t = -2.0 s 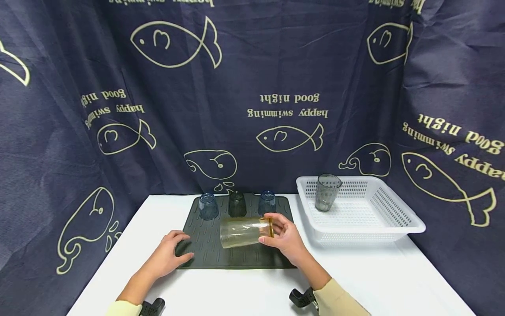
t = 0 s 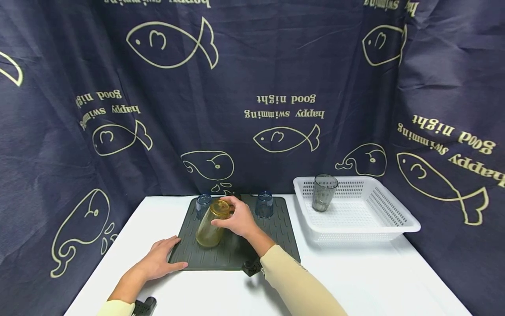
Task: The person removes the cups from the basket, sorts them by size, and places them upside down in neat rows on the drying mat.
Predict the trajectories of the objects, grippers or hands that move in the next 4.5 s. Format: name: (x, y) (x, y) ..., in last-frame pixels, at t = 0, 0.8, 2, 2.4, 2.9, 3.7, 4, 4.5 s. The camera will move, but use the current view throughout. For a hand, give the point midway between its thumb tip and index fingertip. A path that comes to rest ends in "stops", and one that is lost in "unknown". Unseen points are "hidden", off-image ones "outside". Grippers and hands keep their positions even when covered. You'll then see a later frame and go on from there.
right hand: (216, 212) (204, 215) (206, 220) (208, 222) (219, 225) (266, 235) (284, 234) (317, 220)

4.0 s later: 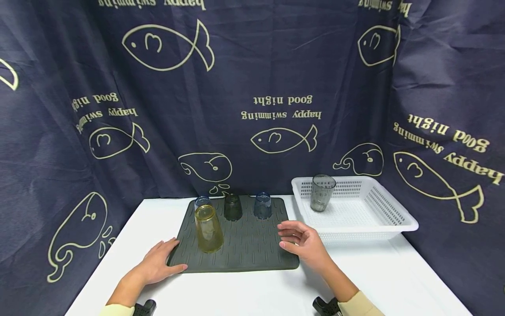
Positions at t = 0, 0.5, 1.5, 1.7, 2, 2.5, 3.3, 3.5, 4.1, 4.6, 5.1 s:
left hand: (181, 255) (181, 255) (181, 256) (181, 256) (181, 255) (184, 255) (210, 266) (215, 265) (230, 258) (238, 249) (243, 238)
right hand: (282, 235) (314, 220) (333, 180) (333, 178) (333, 179) (332, 180) (328, 184) (327, 186) (325, 189) (326, 186) (322, 182)

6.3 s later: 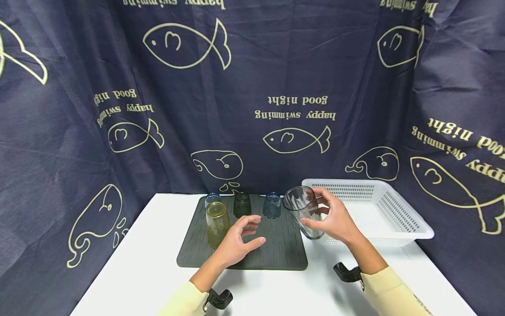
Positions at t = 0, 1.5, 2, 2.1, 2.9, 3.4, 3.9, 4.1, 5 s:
tall smoky gray cup: (305, 212) (278, 241) (282, 242) (281, 243) (278, 248) (274, 244) (272, 236) (272, 232) (273, 224)
left hand: (263, 230) (273, 239) (265, 240) (263, 240) (255, 246) (252, 241) (253, 235) (252, 233) (211, 246)
right hand: (306, 207) (279, 244) (292, 237) (294, 236) (288, 246) (287, 242) (286, 231) (286, 226) (283, 216)

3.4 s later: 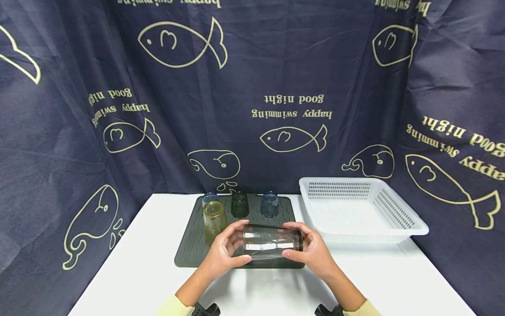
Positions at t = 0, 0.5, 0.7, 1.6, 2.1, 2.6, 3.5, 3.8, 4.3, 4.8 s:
tall smoky gray cup: (271, 242) (270, 234) (269, 231) (270, 223) (270, 223) (268, 223) (265, 223) (264, 224) (261, 225) (261, 226)
left hand: (250, 240) (251, 233) (250, 232) (209, 246) (189, 245) (186, 248) (186, 250) unknown
right hand: (284, 240) (284, 229) (283, 224) (280, 215) (278, 213) (274, 212) (268, 210) (264, 212) (259, 215) (260, 216)

